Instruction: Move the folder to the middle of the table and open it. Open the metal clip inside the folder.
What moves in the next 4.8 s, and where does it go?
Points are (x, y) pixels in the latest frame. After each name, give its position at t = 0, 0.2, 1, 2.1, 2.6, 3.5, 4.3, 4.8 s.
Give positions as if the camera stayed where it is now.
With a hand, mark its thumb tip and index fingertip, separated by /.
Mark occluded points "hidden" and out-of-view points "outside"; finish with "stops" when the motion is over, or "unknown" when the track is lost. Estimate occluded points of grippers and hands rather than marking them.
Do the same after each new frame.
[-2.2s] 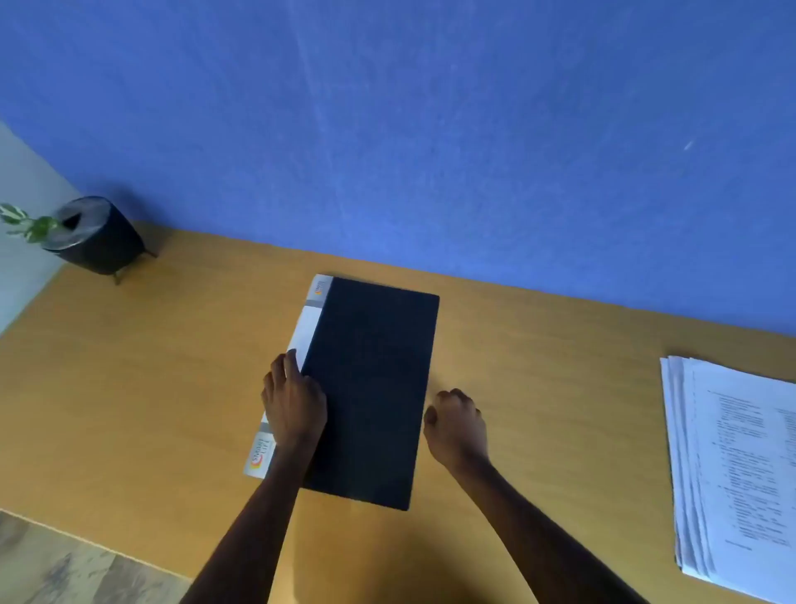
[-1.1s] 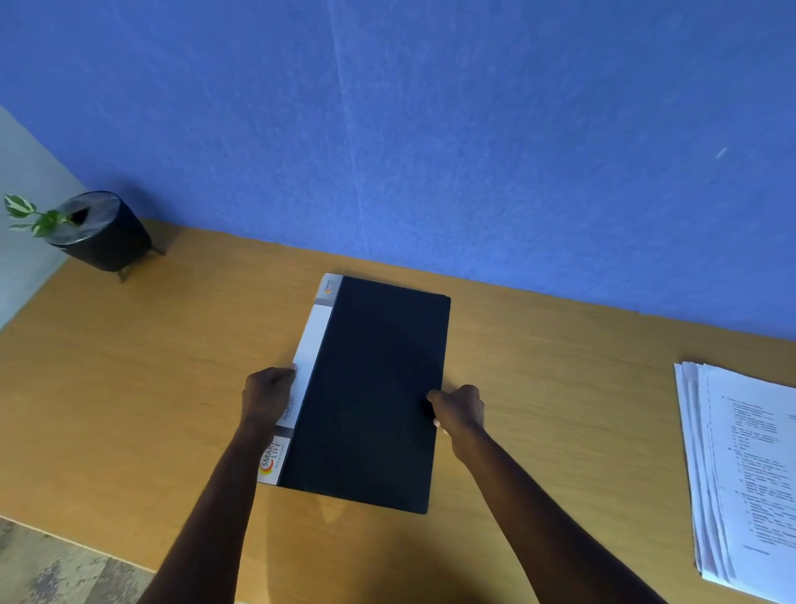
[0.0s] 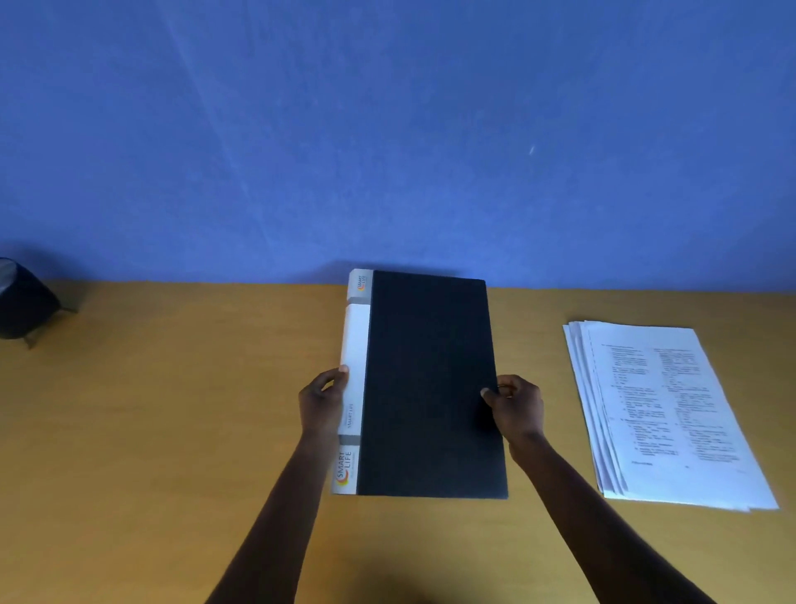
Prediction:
black folder with white spine: (419, 382) (453, 391) (483, 412) (432, 419) (394, 416) (395, 410) stops
metal lever clip: hidden hidden hidden (414, 421) (414, 421) (414, 421) (423, 370) (420, 377)
left hand: (347, 368)/(351, 374) (380, 374)/(384, 379) (411, 398)/(410, 424) (357, 316)/(351, 299) (253, 370)/(248, 342) (268, 420)/(259, 392) (408, 412)/(395, 416) (413, 427)/(393, 427)
right hand: (485, 391)/(488, 385) (516, 400)/(519, 395) (541, 420)/(547, 425) (390, 408)/(367, 383) (465, 449)/(476, 412) (459, 397)/(471, 371) stops

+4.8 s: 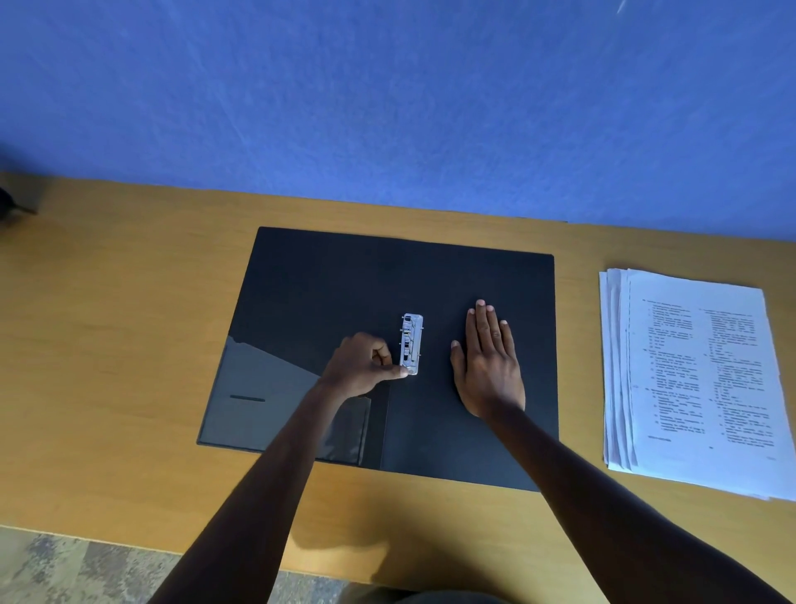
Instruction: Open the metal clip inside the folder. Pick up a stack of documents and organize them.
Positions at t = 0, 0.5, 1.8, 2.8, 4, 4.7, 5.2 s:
left hand: (407, 375)/(385, 375) (412, 370)/(379, 374) (414, 293)/(396, 303) (582, 359)/(583, 344) (632, 375)/(630, 355) stops
right hand: (460, 343)/(480, 313) (460, 344)/(480, 314) (460, 342)/(479, 313) (726, 364)/(749, 353) (726, 371)/(744, 377) (728, 356)/(750, 371) (730, 362)/(733, 369)

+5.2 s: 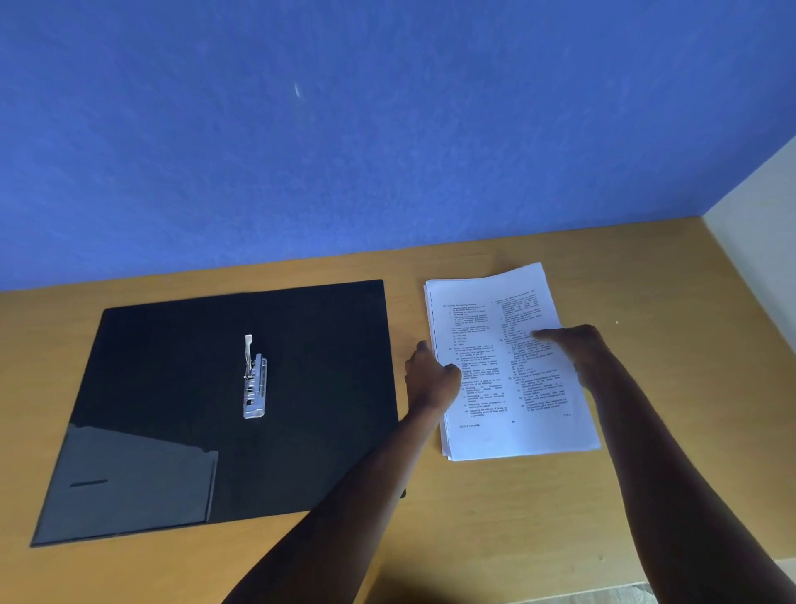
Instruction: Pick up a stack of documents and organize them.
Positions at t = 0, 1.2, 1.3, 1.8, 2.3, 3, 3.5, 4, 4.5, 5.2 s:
stack of printed documents: (505, 361) (503, 351) (503, 352) (468, 313) (506, 294) (516, 304) (513, 302) (518, 297) (487, 293) (359, 375)
left hand: (444, 371)/(444, 351) (436, 329)/(447, 326) (433, 329)/(445, 326) (401, 295)/(416, 292) (430, 301)/(443, 299) (454, 315)/(458, 305) (454, 317)/(461, 305) (455, 313)/(462, 299) (425, 307)/(429, 298) (312, 377)/(315, 375)
right hand: (527, 338)/(538, 343) (530, 317)/(524, 312) (529, 318)/(523, 312) (514, 310)/(510, 299) (552, 315)/(547, 300) (555, 327)/(550, 309) (548, 334)/(545, 318) (548, 332)/(544, 317) (526, 320)/(520, 309) (393, 370)/(386, 362)

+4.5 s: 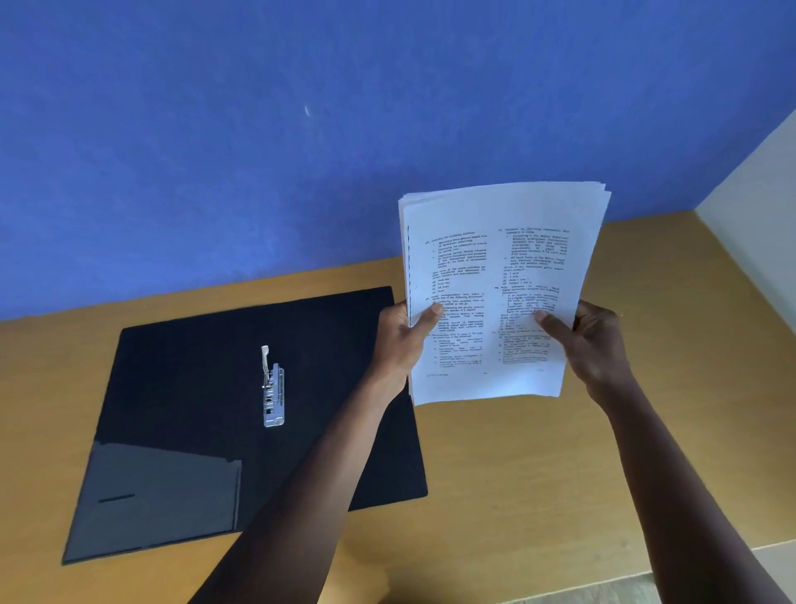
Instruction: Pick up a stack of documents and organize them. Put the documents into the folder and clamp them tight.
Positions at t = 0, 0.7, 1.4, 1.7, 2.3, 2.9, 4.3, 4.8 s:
stack of printed documents: (495, 291) (375, 378) (353, 387) (349, 388) (346, 391) stops
left hand: (437, 306)/(441, 299) (330, 382)/(332, 380) (283, 414)/(272, 417) (276, 419)/(269, 423) (271, 421)/(278, 422) (270, 423)/(280, 426) (257, 355)/(263, 364) (266, 408)/(251, 405)
right hand: (535, 314)/(528, 304) (408, 371)/(402, 364) (388, 383)/(383, 372) (383, 384)/(376, 374) (380, 386)/(376, 375) (350, 367)/(364, 343) (332, 389)/(349, 354) (332, 389)/(349, 355)

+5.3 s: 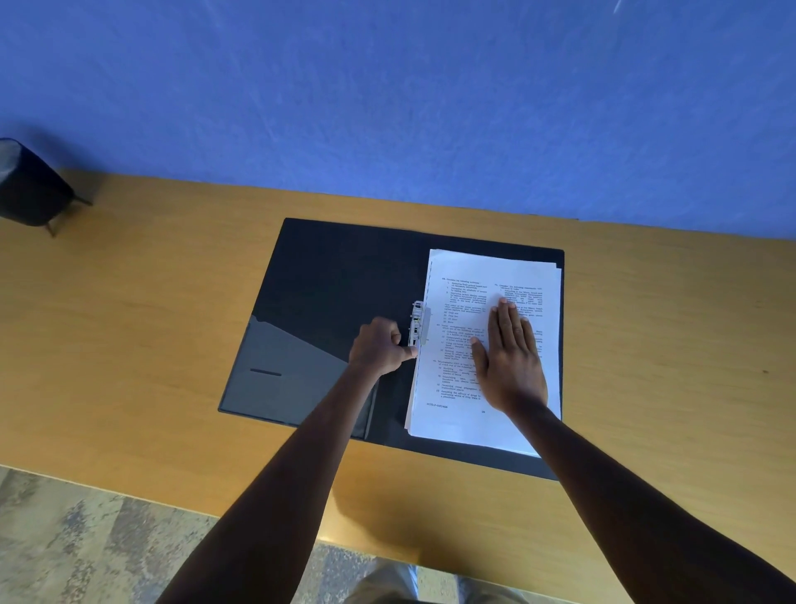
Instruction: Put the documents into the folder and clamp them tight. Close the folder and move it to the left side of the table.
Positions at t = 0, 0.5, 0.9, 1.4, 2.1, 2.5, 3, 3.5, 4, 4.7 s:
black folder with white spine: (397, 340) (397, 340) (397, 340) (397, 346) (394, 346) (370, 346) (453, 347) (479, 347) (486, 357) (485, 356)
left hand: (415, 351)/(393, 347) (415, 353)/(391, 352) (287, 333)/(275, 332) (262, 325)/(232, 338) (248, 314)/(234, 334) (233, 307)/(220, 319) (373, 314)/(371, 295) (569, 365)/(542, 311) (588, 391)/(554, 327) (436, 322)/(415, 327)
right hand: (477, 341)/(500, 312) (478, 343)/(501, 311) (478, 342)/(501, 310) (477, 343)/(500, 311) (474, 343)/(497, 311) (474, 343)/(496, 311) (564, 357)/(562, 357) (578, 355)/(556, 378) (568, 376)/(565, 393) (558, 377)/(572, 378)

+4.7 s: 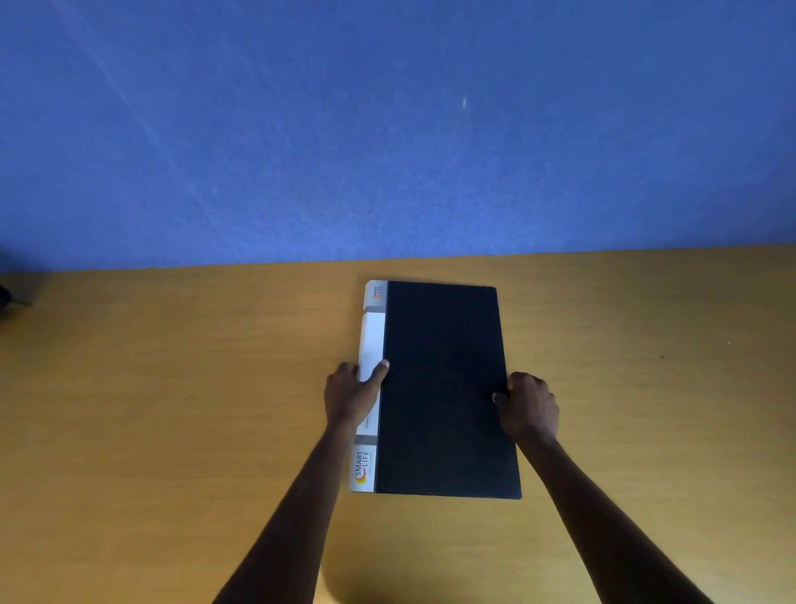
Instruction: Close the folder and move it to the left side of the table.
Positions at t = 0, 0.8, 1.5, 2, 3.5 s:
black folder with white spine: (434, 387) (414, 343) (315, 386) (263, 378) (263, 371)
left hand: (381, 362)/(364, 371) (342, 354)/(340, 336) (241, 377)/(234, 365) (193, 366)/(186, 375) (195, 360)/(183, 361)
right hand: (498, 393)/(510, 392) (479, 344)/(472, 352) (373, 356)/(364, 354) (314, 353)/(314, 366) (313, 364)/(318, 350)

